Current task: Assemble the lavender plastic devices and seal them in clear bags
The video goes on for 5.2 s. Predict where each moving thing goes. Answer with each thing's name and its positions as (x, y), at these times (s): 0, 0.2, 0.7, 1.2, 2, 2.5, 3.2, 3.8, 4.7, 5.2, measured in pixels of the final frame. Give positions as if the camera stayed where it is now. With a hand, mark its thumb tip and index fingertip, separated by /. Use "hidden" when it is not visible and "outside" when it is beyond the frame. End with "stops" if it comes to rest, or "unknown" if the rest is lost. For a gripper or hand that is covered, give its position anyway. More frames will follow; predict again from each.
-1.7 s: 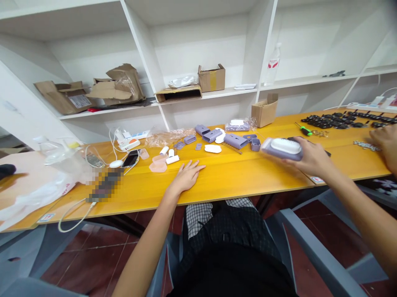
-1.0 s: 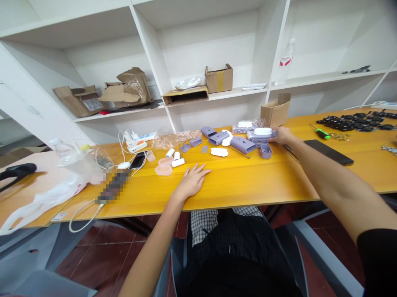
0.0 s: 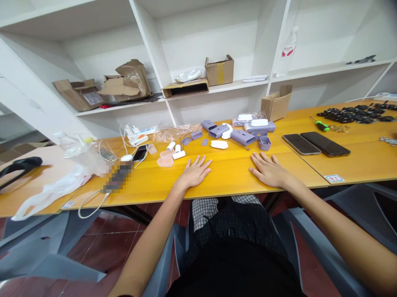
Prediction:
lavender slotted device body: (243, 137) (243, 137) (243, 137) (243, 139) (235, 166) (236, 158) stops
small white insert: (179, 155) (179, 155) (179, 155) (179, 155) (179, 155) hidden hidden (214, 157) (221, 156) (220, 156)
left hand: (209, 170)/(211, 161) (211, 169)/(214, 159) (210, 149)/(213, 140) (211, 152)/(215, 142) (209, 151)/(212, 145) (190, 150)/(194, 145) (182, 154)/(189, 149) (217, 154)/(215, 153) (221, 160)/(221, 149) (219, 157)/(219, 148)
right hand: (250, 168)/(250, 156) (242, 166)/(242, 154) (235, 152)/(234, 143) (241, 146)/(245, 136) (234, 166)/(235, 159) (235, 165)/(239, 152) (236, 166)/(235, 150) stops

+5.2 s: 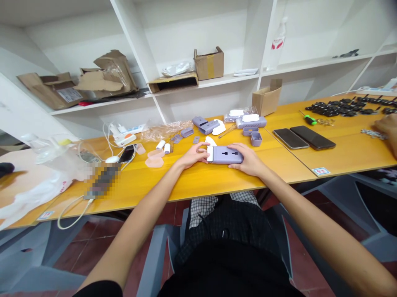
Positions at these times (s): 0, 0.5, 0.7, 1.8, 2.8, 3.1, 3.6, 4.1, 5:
left hand: (210, 156)/(210, 146) (210, 158)/(211, 145) (210, 160)/(211, 144) (211, 158)/(213, 149) (209, 164)/(210, 154) (210, 165)/(210, 156) (210, 167)/(210, 157) (211, 168)/(210, 158) (210, 168)/(216, 150)

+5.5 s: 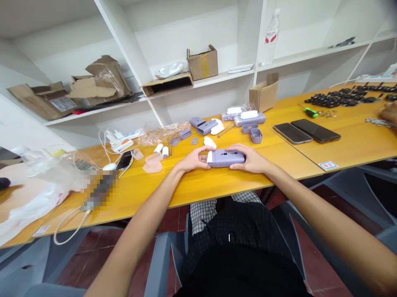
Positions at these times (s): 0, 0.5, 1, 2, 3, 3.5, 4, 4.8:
left hand: (211, 170)/(216, 151) (211, 169)/(217, 149) (212, 170)/(217, 149) (210, 164)/(214, 148) (212, 166)/(215, 152) (213, 162)/(214, 151) (216, 157)/(214, 150) (213, 154)/(212, 150)

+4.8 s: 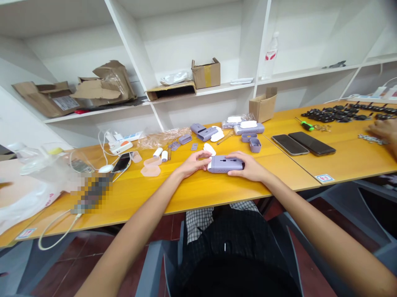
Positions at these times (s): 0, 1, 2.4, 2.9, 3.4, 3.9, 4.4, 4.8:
translucent cap: (136, 157) (136, 157) (136, 157) (136, 157) (136, 157) (138, 158) (156, 140) (205, 160)
left hand: (212, 160)/(211, 157) (209, 164)/(210, 159) (180, 165)/(181, 156) (160, 172)/(143, 161) (161, 172)/(153, 154) (142, 164)/(139, 161) (157, 151)/(154, 152) (205, 170)/(210, 153)

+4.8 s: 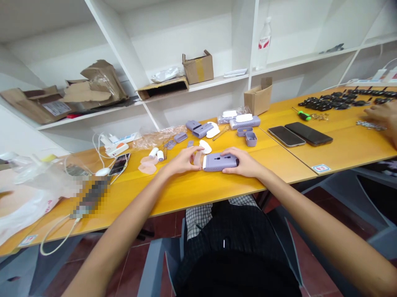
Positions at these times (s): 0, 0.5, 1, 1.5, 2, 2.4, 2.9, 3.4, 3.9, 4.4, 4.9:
translucent cap: (198, 158) (202, 165) (202, 165) (203, 164) (202, 165) (201, 165) (200, 165) (203, 167) (199, 166) (195, 166) (194, 166)
left hand: (201, 168)/(205, 151) (209, 177)/(211, 160) (210, 175)/(210, 157) (212, 176)/(211, 159) (212, 177)/(211, 159) (212, 179)/(211, 157) (212, 179)/(210, 152) (217, 178)/(217, 154) (214, 177)/(214, 153) (210, 177)/(210, 153) (210, 178)/(211, 156)
right hand: (223, 171)/(220, 157) (224, 172)/(221, 158) (223, 169)/(221, 156) (224, 172)/(221, 157) (224, 173)/(220, 156) (223, 174)/(219, 157) (221, 176)/(216, 158) (222, 175)/(217, 157) (219, 150)/(218, 145) (218, 151)/(217, 149) (208, 153)/(207, 143)

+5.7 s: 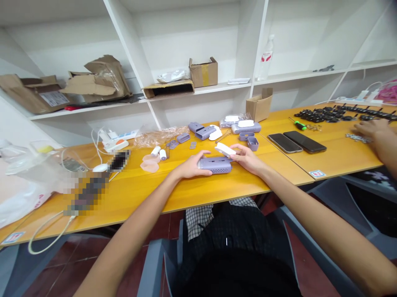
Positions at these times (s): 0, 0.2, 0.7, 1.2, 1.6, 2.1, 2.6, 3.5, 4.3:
white oval plastic piece: (226, 150) (224, 151) (221, 162) (223, 162) (223, 162) (224, 164) (220, 162) stops
left hand: (211, 174)/(210, 153) (212, 175)/(211, 153) (213, 179)/(215, 155) (214, 179)/(215, 155) (214, 180)/(215, 154) (215, 182)/(217, 155) (214, 180)/(214, 155) (212, 177)/(213, 155) (212, 177)/(213, 154)
right hand: (229, 154)/(228, 148) (229, 158)/(228, 151) (228, 168)/(227, 160) (228, 171)/(229, 162) (224, 170)/(224, 163) (226, 172)/(225, 163) (223, 165)/(221, 161) (228, 164)/(226, 160) (227, 165)/(224, 158)

